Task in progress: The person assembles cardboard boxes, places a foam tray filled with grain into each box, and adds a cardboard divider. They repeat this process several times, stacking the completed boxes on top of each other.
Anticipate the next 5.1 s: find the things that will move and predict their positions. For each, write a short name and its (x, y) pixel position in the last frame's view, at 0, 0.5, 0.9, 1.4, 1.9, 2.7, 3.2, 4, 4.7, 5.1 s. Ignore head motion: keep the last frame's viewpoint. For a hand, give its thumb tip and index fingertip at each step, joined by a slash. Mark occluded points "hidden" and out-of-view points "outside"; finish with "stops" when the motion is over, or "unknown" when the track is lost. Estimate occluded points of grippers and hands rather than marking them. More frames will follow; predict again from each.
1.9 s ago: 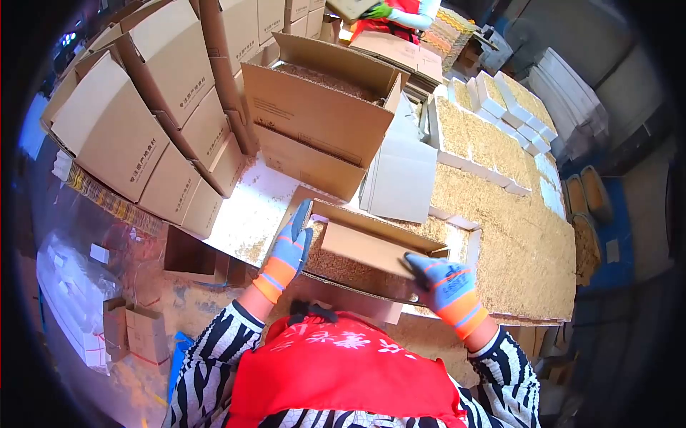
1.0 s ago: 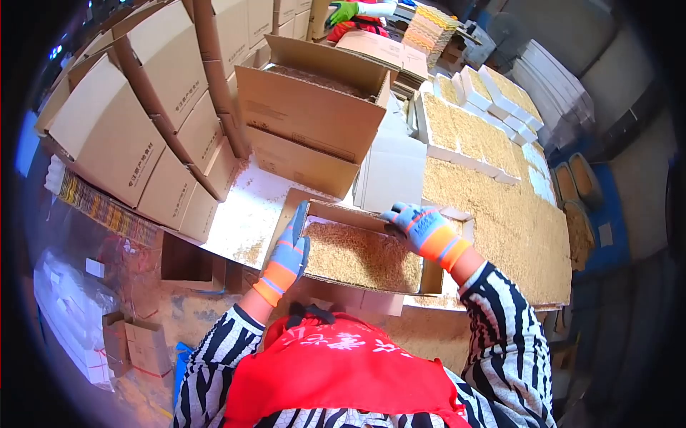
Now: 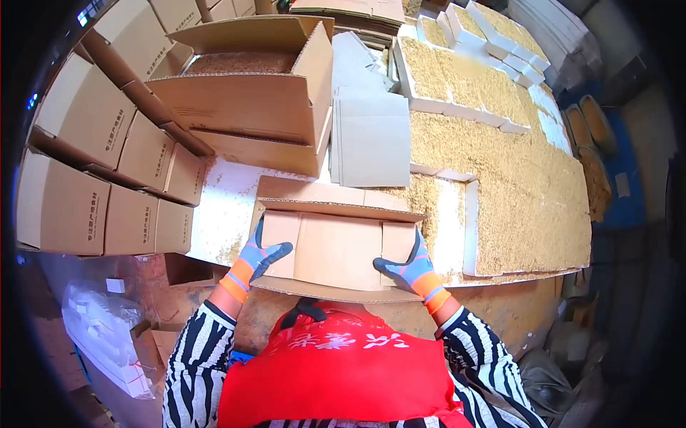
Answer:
brown cardboard box: (338, 249) (411, 308) (488, 92) outside (237, 5) (194, 28) (191, 23) outside outside outside
cardboard divider sheet: (339, 251) (382, 266) hidden hidden hidden hidden (241, 10) hidden hidden hidden
stack of two cardboard boxes: (247, 120) (247, 120) (247, 120) (247, 120) (217, 133) (243, 134) (251, 136) (281, 101) (266, 78) (258, 81)
left hand: (291, 249)/(277, 219) (289, 274)/(289, 254) (197, 55)/(241, 35) (209, 43)/(218, 53) (128, 84)/(125, 75) (162, 97)/(158, 85) (214, 153)/(201, 153) (205, 118)/(199, 122) (235, 91)/(214, 107) (231, 97)/(210, 110)
right hand: (377, 264)/(412, 224) (425, 274)/(435, 242) (529, 219)/(526, 171) (397, 80)/(396, 60) (342, 2)/(354, 6) outside (292, 180)/(327, 144) (286, 130)/(324, 107) (298, 125)/(329, 99) (295, 115)/(321, 91)

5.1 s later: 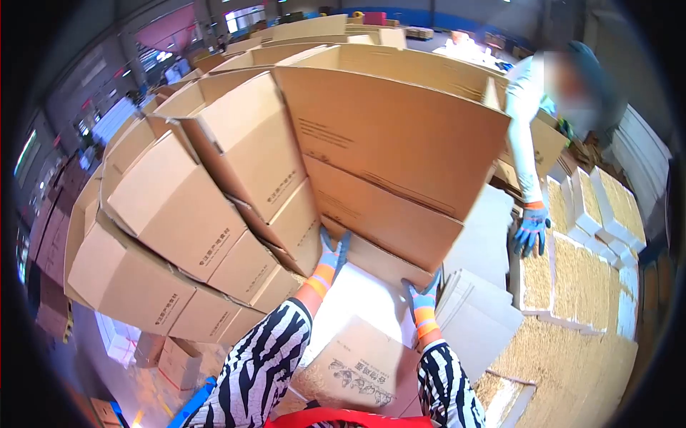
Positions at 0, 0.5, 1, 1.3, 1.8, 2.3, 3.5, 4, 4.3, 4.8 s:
brown cardboard box: (391, 134) (391, 152) stops
printed cardboard box: (359, 374) (359, 374) (358, 373) (406, 403) (410, 394) (396, 423) outside outside outside outside
left hand: (348, 233)/(322, 227) (311, 328)/(308, 312) (305, 356)/(293, 335) (358, 396)/(349, 372) (335, 400)/(333, 378) outside/(356, 418) outside outside outside outside
right hand: (402, 283)/(434, 264) (433, 381)/(449, 365) (395, 416)/(426, 409) outside outside outside outside outside outside outside

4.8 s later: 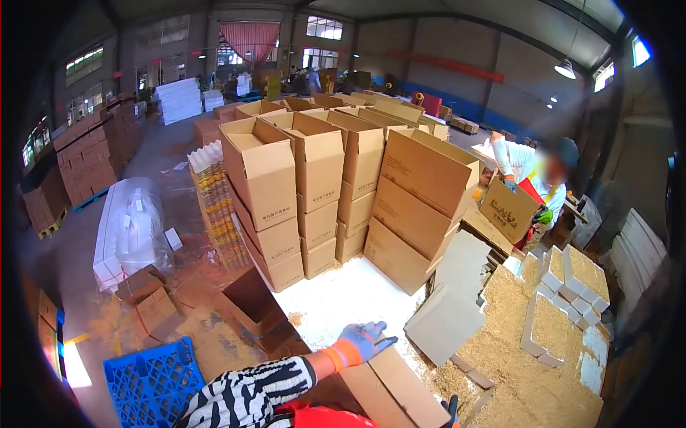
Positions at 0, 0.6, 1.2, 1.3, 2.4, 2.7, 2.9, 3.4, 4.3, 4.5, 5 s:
printed cardboard box: (391, 391) (401, 348) (390, 344) (389, 343) (396, 350) (399, 345) (400, 345) (398, 346) (404, 355) (412, 349) (412, 356)
grain-filled foam tray: (482, 415) (482, 415) (476, 402) (477, 401) (394, 348) (399, 346) (399, 346) (399, 346) hidden hidden hidden
grain-filled foam tray: (512, 415) (512, 415) (512, 415) (512, 415) (512, 415) (512, 415) (499, 413) (507, 405) (398, 360) (400, 362) (400, 372)
left hand: (393, 337)/(382, 321) (367, 296)/(375, 296) (370, 303)/(382, 283) (370, 302)/(382, 282) (379, 298)/(381, 296) (385, 294)/(385, 291) (386, 294)/(388, 293) (387, 296)/(389, 298) (378, 301)/(382, 289) (388, 321)/(401, 312) (387, 352)/(384, 344)
right hand: (456, 402)/(448, 396) (409, 405)/(417, 393) (473, 419)/outside (472, 421)/outside (429, 377)/(446, 379) (470, 378)/(491, 370) outside outside (433, 386)/(444, 390) (429, 387)/(439, 390) (426, 319)/(427, 291)

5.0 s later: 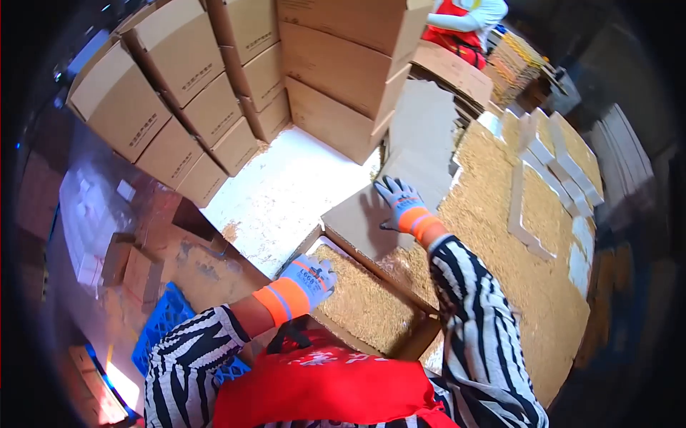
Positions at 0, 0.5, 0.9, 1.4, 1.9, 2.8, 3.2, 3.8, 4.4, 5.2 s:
printed cardboard box: (362, 297) (368, 302) (355, 297) (345, 293) (349, 290) (367, 307) (320, 219) (292, 162) stops
grain-filled foam tray: (362, 300) (353, 291) (353, 291) (353, 291) (353, 291) (300, 219) (277, 184) (292, 137) stops
cardboard divider sheet: (413, 177) (426, 154) (435, 251) (331, 270) (325, 289) (364, 303) (306, 214) hidden hidden hidden
grey cardboard sheet: hidden (438, 187) (447, 195) (456, 205) stops
left hand: (330, 292)/(325, 280) (315, 247)/(304, 214) (311, 240)/(315, 223) (310, 239)/(315, 226) (296, 226)/(317, 229) (298, 271)/(311, 265) (251, 202)/(259, 202) (283, 260)/(274, 239) (209, 355)/(211, 350) (143, 355)/(146, 355)
right hand: (384, 224)/(379, 183) (444, 161)/(452, 151) (483, 293)/(482, 280) (390, 308)/(384, 283) (356, 324)/(346, 310) (401, 335)/(417, 322) (347, 258)/(380, 255) (330, 234)/(340, 223) (268, 311)/(268, 299) (153, 305)/(159, 303)

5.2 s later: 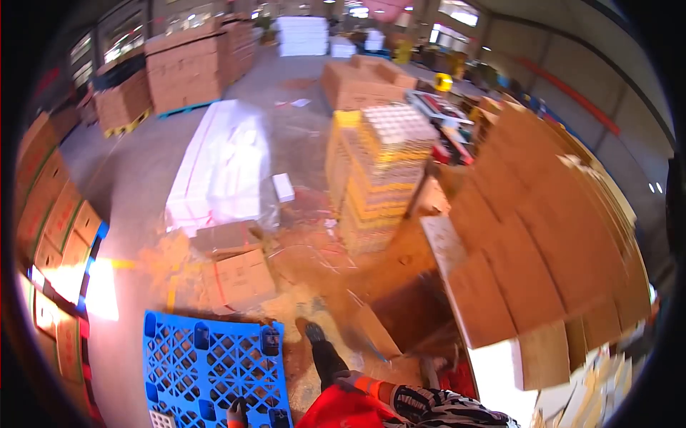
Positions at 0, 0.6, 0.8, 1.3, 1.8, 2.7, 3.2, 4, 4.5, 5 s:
bundle of flattened cardboard boxes: (239, 280) (239, 280) (239, 280) (251, 262) (333, 284) outside outside outside outside (516, 417)
small knife: hidden hidden hidden hidden hidden hidden hidden hidden (450, 420) outside
pink plastic strap: (220, 285) (220, 285) (220, 285) (228, 269) (285, 263) (508, 424) (503, 422) outside stops
white plastic strap: hidden (256, 264) (256, 264) (263, 255) (345, 278) outside outside hidden hidden outside
left hand: (244, 404)/(240, 400) (239, 313)/(229, 313) (229, 291)/(215, 289) (213, 270)/(209, 270) (269, 265)/(267, 269) (484, 419)/(480, 419) (497, 412)/(495, 415) (329, 381)/(326, 380) (463, 391)/(469, 386) (535, 426)/(548, 419)
right hand: (332, 379)/(331, 376) (294, 279)/(296, 280) (275, 271)/(282, 266) (277, 255)/(281, 260) (368, 295)/(383, 299) outside outside (438, 359)/(453, 356) (447, 424)/(444, 422) outside

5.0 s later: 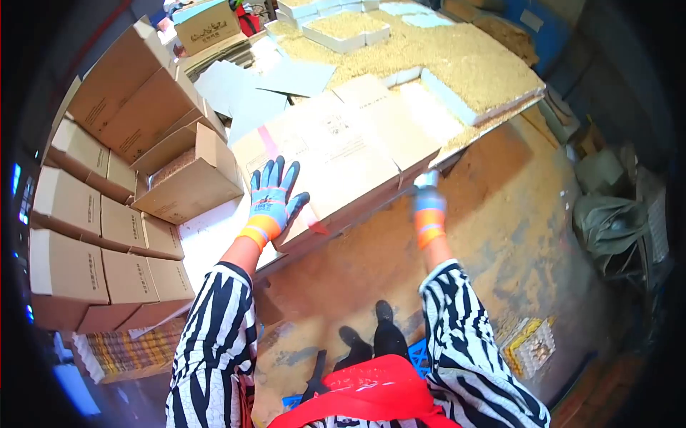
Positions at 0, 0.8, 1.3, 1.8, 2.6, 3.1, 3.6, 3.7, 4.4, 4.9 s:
bundle of flattened cardboard boxes: (332, 155) (335, 163) (335, 171) (335, 171) (335, 171) (335, 171) (335, 174) (343, 174) (334, 177) (335, 182)
small knife: (427, 180) (292, 305) (248, 303) hidden hidden hidden hidden hidden hidden hidden
pink plastic strap: (270, 147) (270, 147) (270, 147) (270, 147) (267, 170) (293, 99) outside hidden hidden hidden
white plastic strap: (370, 128) (370, 128) hidden hidden (371, 120) (317, 107) outside hidden hidden hidden
left hand: (304, 196)/(295, 164) (264, 235)/(255, 211) outside (308, 390)/(304, 385) (267, 170)/(265, 178) (311, 73)/(311, 71) unknown
right hand: (420, 187)/(415, 193) (292, 319)/(289, 316) (255, 307)/(252, 301) (253, 344)/(250, 335) (356, 83)/(356, 91) (298, 64)/(298, 70) (339, 103)/(330, 78) (350, 106)/(339, 84) (371, 114)/(369, 92) (389, 106)/(394, 93)

